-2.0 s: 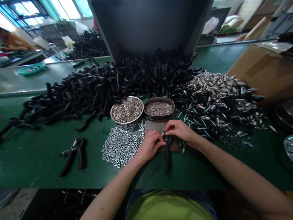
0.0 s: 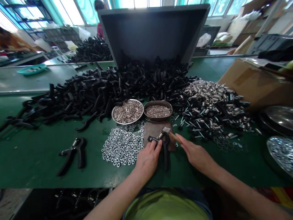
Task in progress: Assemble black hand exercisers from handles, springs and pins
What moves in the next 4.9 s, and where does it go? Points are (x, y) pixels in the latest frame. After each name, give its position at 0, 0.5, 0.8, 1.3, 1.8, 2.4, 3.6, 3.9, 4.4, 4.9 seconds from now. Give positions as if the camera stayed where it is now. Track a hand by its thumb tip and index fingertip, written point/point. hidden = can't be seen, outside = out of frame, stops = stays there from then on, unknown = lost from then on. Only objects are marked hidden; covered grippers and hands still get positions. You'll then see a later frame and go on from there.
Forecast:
black hand exerciser: (165, 147) (165, 147) (165, 146) (142, 139) (83, 154) (73, 152) stops
wooden-handled hammer: (176, 139) (178, 149) (187, 147) (193, 147) (197, 146) (198, 132) (206, 155) stops
black slotted handle: hidden hidden hidden hidden hidden hidden (143, 136) (125, 138) (133, 139) (134, 141)
steel coil spring: hidden hidden hidden hidden hidden hidden (193, 113) (174, 139) (165, 151) (166, 153)
left hand: (154, 151)/(162, 142) (155, 150)/(155, 149) (155, 150)/(155, 149) (131, 142)/(129, 142) (87, 131)/(85, 130) (157, 100)/(155, 96) (150, 139)/(147, 136) (129, 141)/(130, 135) (129, 142)/(132, 140) (129, 144)/(132, 140)
right hand: (185, 144)/(178, 132) (188, 155)/(178, 144) (189, 154)/(179, 142) unknown

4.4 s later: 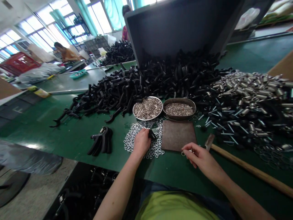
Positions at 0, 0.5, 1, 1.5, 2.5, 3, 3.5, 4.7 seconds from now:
black slotted handle: (152, 135) (153, 137) (149, 134) (163, 152) (177, 159) (186, 159) (179, 149) (185, 160)
steel coil spring: (185, 152) (186, 155) (189, 154) (186, 153) (192, 143) (188, 149) (185, 142) hidden
small silver eye nut: hidden hidden hidden (173, 147) (185, 149) (188, 152) hidden hidden
left hand: (147, 137)/(150, 136) (148, 139)/(150, 136) (153, 139)/(153, 136) (174, 148)/(170, 144) (189, 153)/(183, 154) (201, 169)/(193, 163) (186, 149)/(185, 152) (188, 146)/(190, 157)
right hand: (183, 150)/(182, 152) (185, 149)/(183, 153) (188, 149)/(186, 153) (183, 152)/(182, 149) (187, 143)/(187, 142) (188, 138)/(187, 141) (198, 120)/(198, 122) (189, 148)/(186, 148)

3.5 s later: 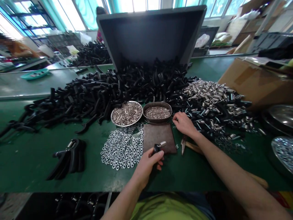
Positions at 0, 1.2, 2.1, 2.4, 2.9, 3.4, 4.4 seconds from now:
black slotted handle: (157, 152) (164, 162) (152, 158) (156, 160) (152, 151) (151, 150) (150, 148)
steel coil spring: (163, 144) hidden hidden (147, 139) (145, 138) (146, 137) (143, 136)
black-knobbed adjustment screw: hidden hidden (171, 138) (161, 150) (160, 149) (159, 146) (156, 145)
left hand: (163, 151)/(163, 154) (165, 148)/(168, 158) (148, 140)/(150, 146) (150, 143)/(153, 145) (150, 143)/(151, 145) (151, 143)/(152, 140) (148, 141)/(148, 139)
right hand: (174, 121)/(174, 123) (166, 149)/(164, 150) (174, 139)/(171, 135) (163, 150)/(158, 150) (160, 151)/(156, 150) (157, 148)/(155, 146) (156, 147)/(154, 141)

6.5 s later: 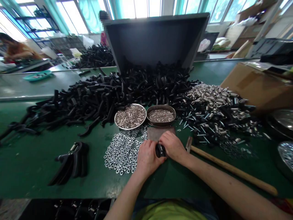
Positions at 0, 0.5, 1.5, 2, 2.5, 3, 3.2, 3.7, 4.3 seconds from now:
wooden-handled hammer: (225, 166) (225, 166) (225, 166) (225, 166) (189, 153) (199, 144) (180, 147) (198, 147) (227, 168)
black slotted handle: (160, 150) (161, 152) (155, 151) (158, 150) (160, 150) (161, 149) (161, 150) (160, 148) (176, 158)
steel coil spring: (163, 141) (164, 141) (156, 134) (163, 134) (169, 142) (169, 142) (169, 142) (168, 142) (175, 138)
black-knobbed adjustment screw: hidden hidden (152, 140) (159, 147) (165, 153) (166, 152) (166, 154) (165, 151) hidden
left hand: (163, 157)/(158, 146) (165, 157)/(162, 141) (148, 138)/(155, 141) (160, 141)/(161, 138) (166, 160)/(163, 144) (166, 159)/(161, 145) (166, 159)/(161, 145) (167, 157)/(160, 144) (125, 119)/(126, 114)
right hand: (160, 141)/(160, 144) (168, 122)/(167, 124) (164, 136)/(164, 138) (166, 140)/(166, 141) (185, 147)/(186, 145) (197, 148)/(188, 139) (187, 149)/(178, 142) (200, 152)/(196, 142) (175, 144)/(172, 143)

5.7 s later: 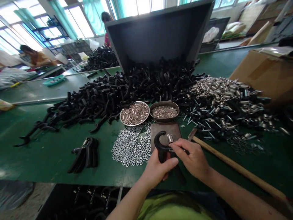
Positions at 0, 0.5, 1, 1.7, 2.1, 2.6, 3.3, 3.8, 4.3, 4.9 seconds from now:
wooden-handled hammer: (230, 163) (230, 163) (230, 163) (230, 163) (230, 163) (230, 163) (230, 163) (204, 145) (194, 155) (171, 144)
black slotted handle: (177, 168) (171, 166) (175, 167) (166, 151) (166, 151) (166, 151) (167, 151) (166, 150) (166, 151) (166, 153)
steel coil spring: (170, 139) (168, 144) (171, 144) (161, 134) stops
black-knobbed adjustment screw: hidden hidden hidden (170, 140) (170, 140) (170, 140) (170, 140) (170, 140) (171, 141) (163, 135)
black hooked handle: (160, 148) (159, 151) (160, 155) (153, 147) (153, 147) (153, 147) (157, 133) (154, 143) (155, 137) (154, 140)
left hand: (176, 159)/(169, 150) (171, 161)/(157, 134) (174, 167)/(161, 142) (141, 121)/(141, 118) (134, 117)/(134, 118) (146, 128)/(146, 128) (159, 138)/(159, 140) (157, 145)/(157, 137) (155, 146)/(160, 139) (155, 148)/(154, 137)
right hand: (173, 146)/(170, 147) (165, 147)/(163, 151) (166, 147)/(168, 151) (151, 121)/(153, 123) (139, 115)/(139, 116) (159, 123)/(158, 125) (159, 129)/(159, 130) (202, 147)/(204, 144) (191, 146)/(186, 143) (178, 148)/(170, 141)

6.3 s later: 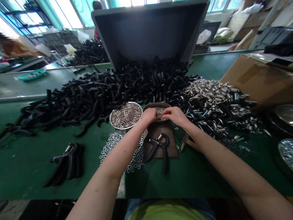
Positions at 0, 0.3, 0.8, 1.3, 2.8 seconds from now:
black slotted handle: (152, 150) (152, 150) (152, 150) (152, 150) (156, 143)
left hand: (157, 119)/(157, 118) (156, 118)/(156, 117) (157, 115)/(156, 115) (157, 113)/(155, 115) (163, 145)/(160, 144)
right hand: (164, 116)/(162, 116) (166, 128)/(163, 127) (163, 133)/(162, 134) (163, 133)/(162, 134) (163, 135)/(162, 135)

